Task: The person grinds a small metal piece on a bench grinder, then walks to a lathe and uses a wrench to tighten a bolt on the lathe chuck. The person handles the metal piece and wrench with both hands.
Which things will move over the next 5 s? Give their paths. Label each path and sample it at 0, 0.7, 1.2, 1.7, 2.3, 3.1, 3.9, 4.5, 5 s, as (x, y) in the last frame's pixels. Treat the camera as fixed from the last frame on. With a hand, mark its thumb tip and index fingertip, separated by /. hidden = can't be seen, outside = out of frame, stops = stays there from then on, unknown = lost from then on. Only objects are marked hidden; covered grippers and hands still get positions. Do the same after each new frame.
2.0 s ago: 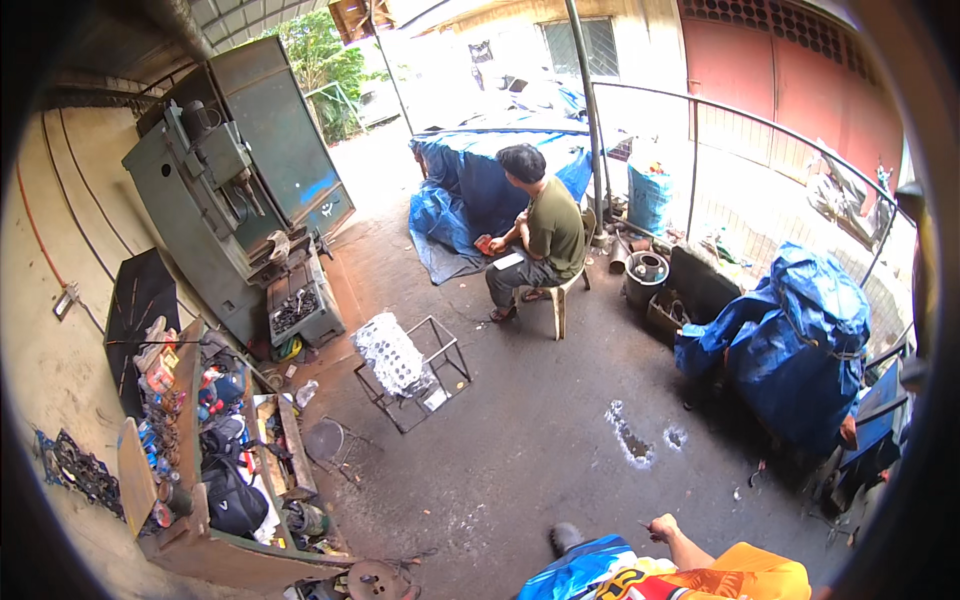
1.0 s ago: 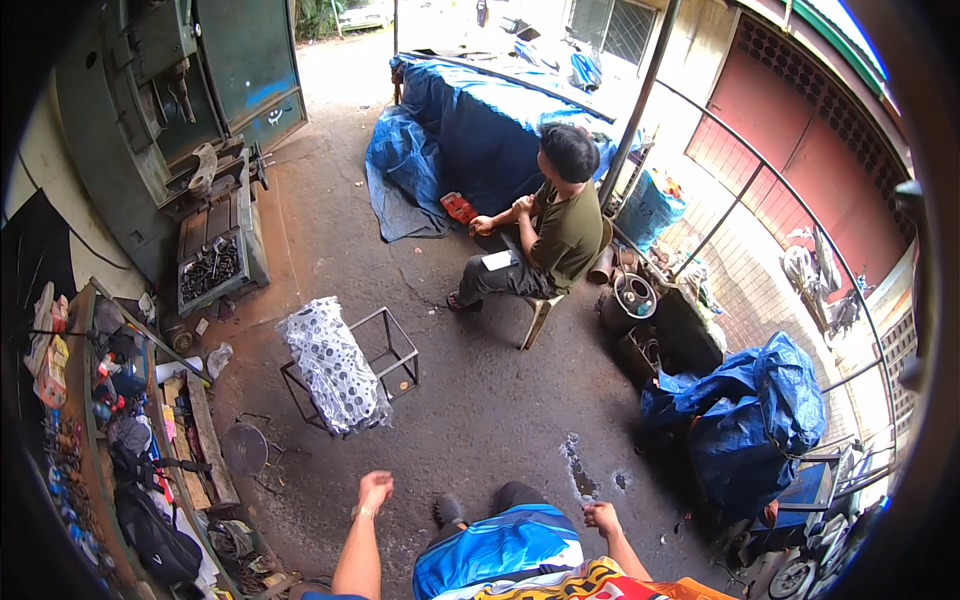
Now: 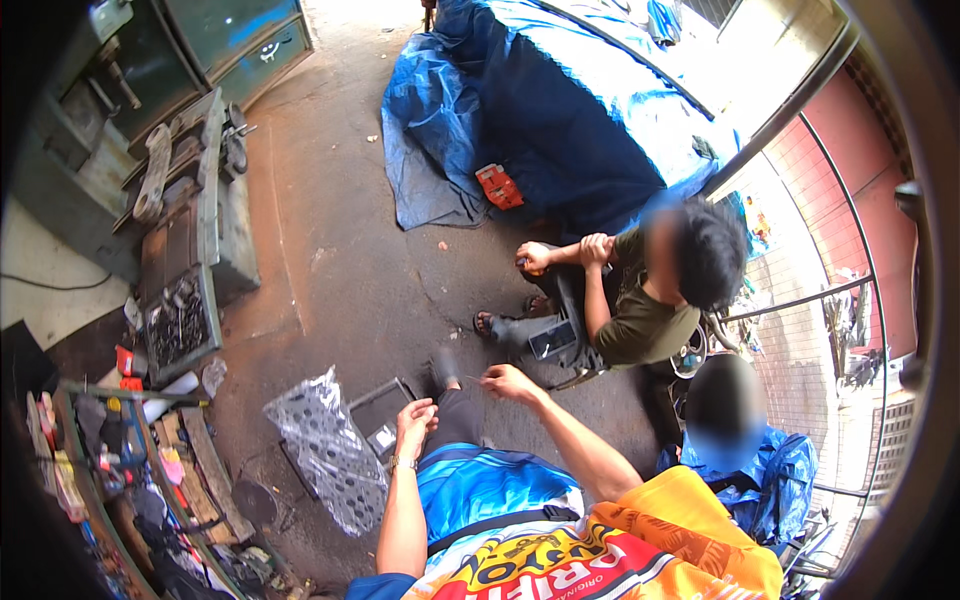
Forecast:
small metal tool bit: (426, 406) (347, 111) (305, 0) outside outside outside outside outside outside
left hand: (433, 409)/(433, 402) (354, 112)/(352, 111) outside/(305, 1) outside outside outside outside outside outside
right hand: (483, 383)/(487, 387) (423, 167)/(422, 169) (457, 174)/(463, 175) (373, 59)/(373, 61) (385, 55)/(385, 57) (377, 31)/(377, 34) outside outside outside

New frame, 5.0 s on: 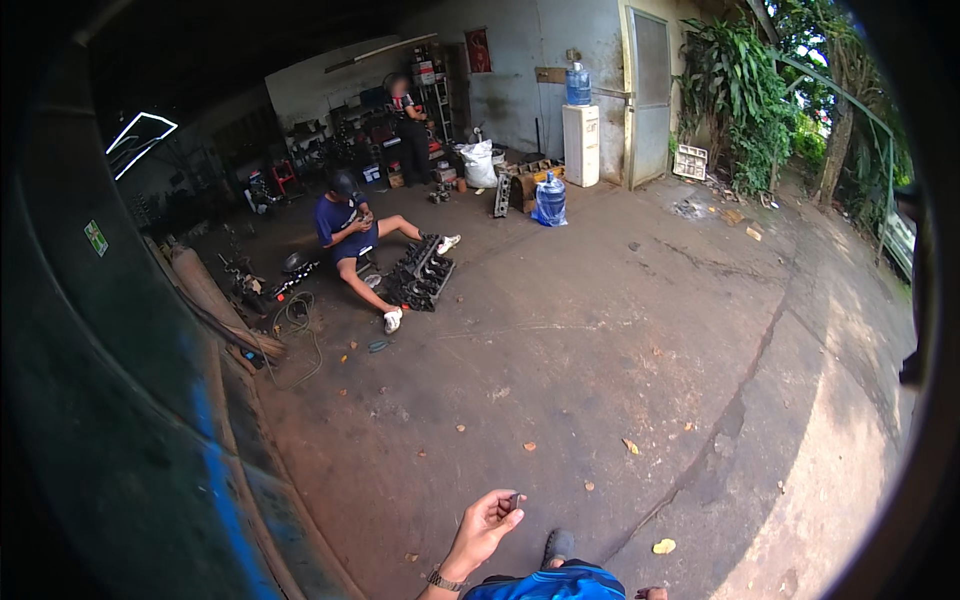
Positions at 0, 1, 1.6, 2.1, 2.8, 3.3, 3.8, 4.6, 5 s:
small metal tool bit: (516, 501) (517, 230) (504, 193) (489, 157) hidden hidden hidden (367, 138) (342, 142)
left hand: (523, 514)/(523, 500) (520, 233)/(518, 231) (509, 192)/(505, 194) (493, 157)/(491, 158) (492, 131)/(491, 131) (453, 132)/(450, 132) (421, 129)/(419, 130) (369, 138)/(367, 138) (346, 139)/(344, 138)
right hand: (639, 588)/(634, 588) (636, 399)/(633, 402) (582, 254)/(577, 256) (567, 237)/(569, 240) (541, 196)/(543, 196) (499, 178)/(498, 180) (477, 170)/(478, 172) (412, 170)/(413, 171) (405, 167)/(406, 167)

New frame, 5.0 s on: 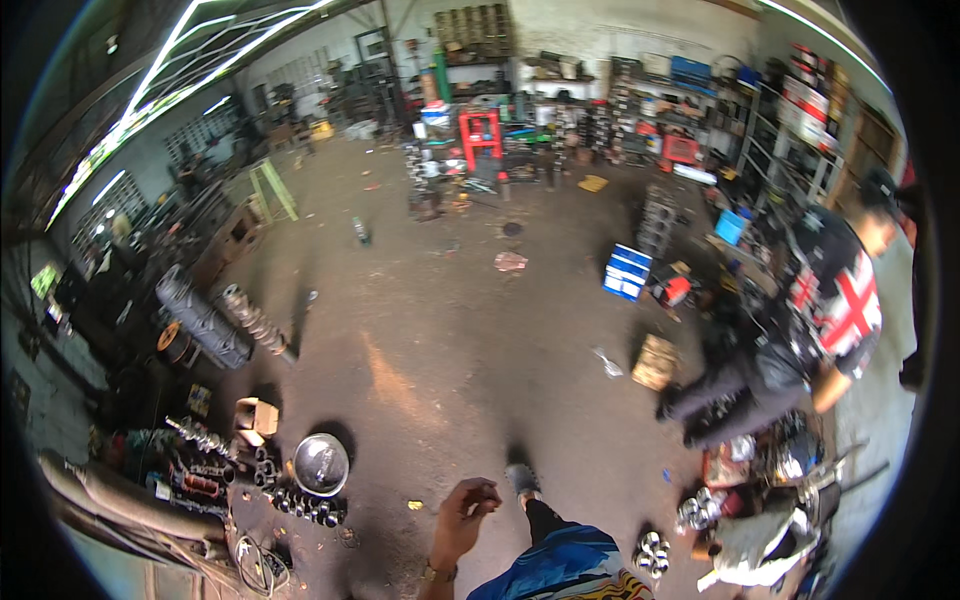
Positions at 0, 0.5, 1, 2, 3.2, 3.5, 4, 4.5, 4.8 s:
small metal tool bit: (446, 526) (364, 357) (285, 259) (239, 225) (202, 220) (184, 221) (175, 231) (163, 236) (162, 237)
left hand: (494, 503)/(490, 486) (370, 358)/(362, 354) (287, 257)/(284, 259) (240, 222)/(238, 227) (202, 220)/(201, 221) (185, 220)/(183, 222) (173, 231)/(171, 232) (163, 236)/(162, 238) (162, 239)/(161, 240)
right hand: (629, 574)/(629, 577) (502, 314)/(504, 315) (496, 349)/(495, 354) (321, 225)/(323, 227) (202, 209)/(201, 212) (197, 214)/(196, 217) (178, 228)/(178, 230) (164, 233)/(163, 235) (163, 235)/(164, 235)

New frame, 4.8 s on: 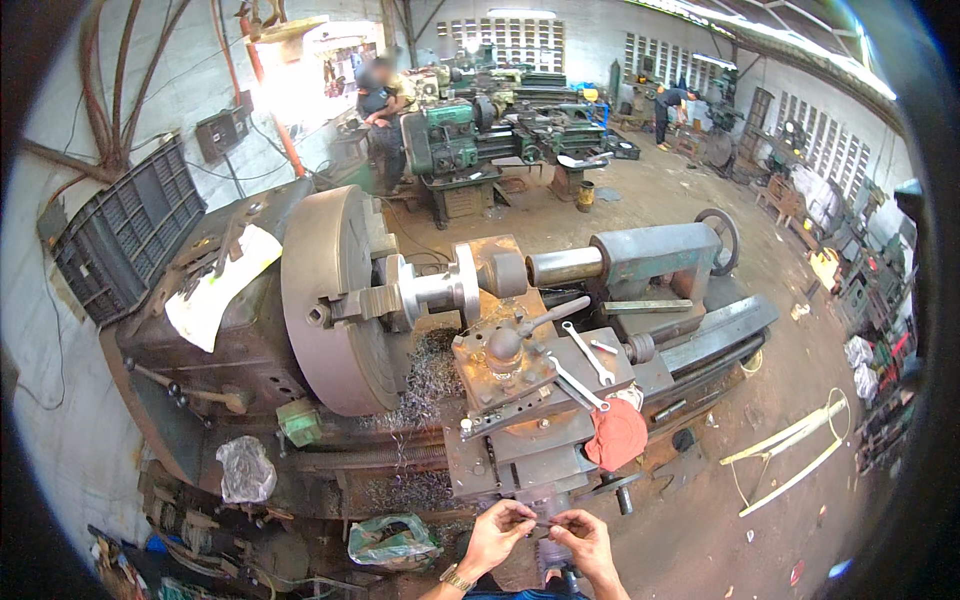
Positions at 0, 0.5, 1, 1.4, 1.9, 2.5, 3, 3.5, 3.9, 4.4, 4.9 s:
small metal tool bit: (540, 523) (505, 523) (518, 532) (526, 524) (522, 529) (510, 520) (507, 485) (471, 444) (471, 440) (468, 443) (463, 439)
left hand: (533, 523)/(528, 513) (499, 525)/(492, 513) (512, 536)/(507, 525) (521, 524)/(514, 513) (514, 522)/(509, 500) (501, 516)/(501, 497) (495, 493)/(484, 483) (464, 452)/(453, 447) (464, 448)/(454, 445) stops
right hand: (553, 531)/(555, 522) (520, 531)/(520, 522) (534, 536)/(533, 529) (544, 539)/(546, 523) (529, 554)/(535, 534) (508, 550)/(515, 534) (526, 486)/(531, 476) (482, 444)/(489, 436) stops

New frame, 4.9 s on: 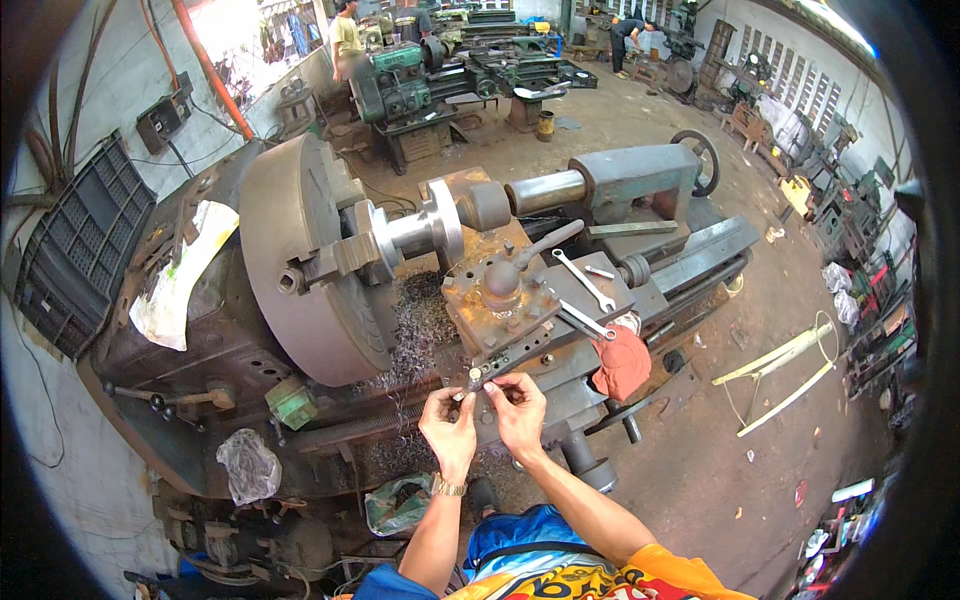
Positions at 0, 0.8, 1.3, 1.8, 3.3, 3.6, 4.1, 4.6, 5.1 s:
silver combination wrench: (579, 324) (579, 324) (579, 324) (579, 324) (568, 307) (564, 318) (566, 315) (616, 289) (514, 360)
right hand: (488, 386)/(495, 385) (490, 384)/(497, 384) (491, 385)/(495, 383) (492, 384)/(496, 383) (554, 317)/(556, 307) (560, 334)/(557, 321) (563, 318)/(562, 305) (627, 297)/(618, 284) (541, 356)/(533, 350)

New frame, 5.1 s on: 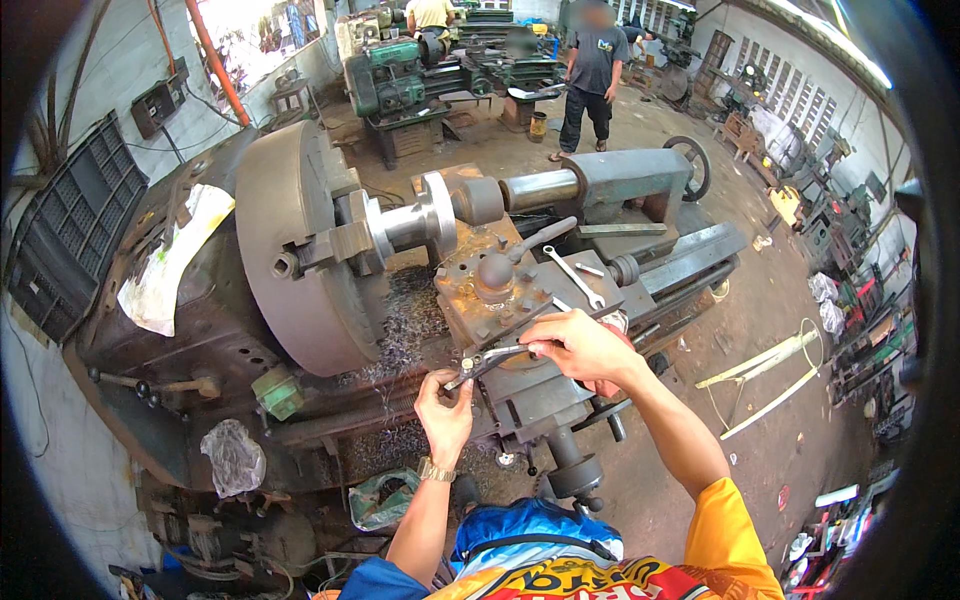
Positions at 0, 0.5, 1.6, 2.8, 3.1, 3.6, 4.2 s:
silver combination wrench: (507, 351) (503, 339) (506, 371) (508, 346) (501, 336) (501, 335) (496, 372)
right hand: (533, 348)/(525, 342) (525, 335)/(515, 328) (522, 369)/(534, 398) (526, 357)/(521, 351) (513, 343)/(507, 334) (513, 337)/(508, 330) (503, 378)/(495, 398)

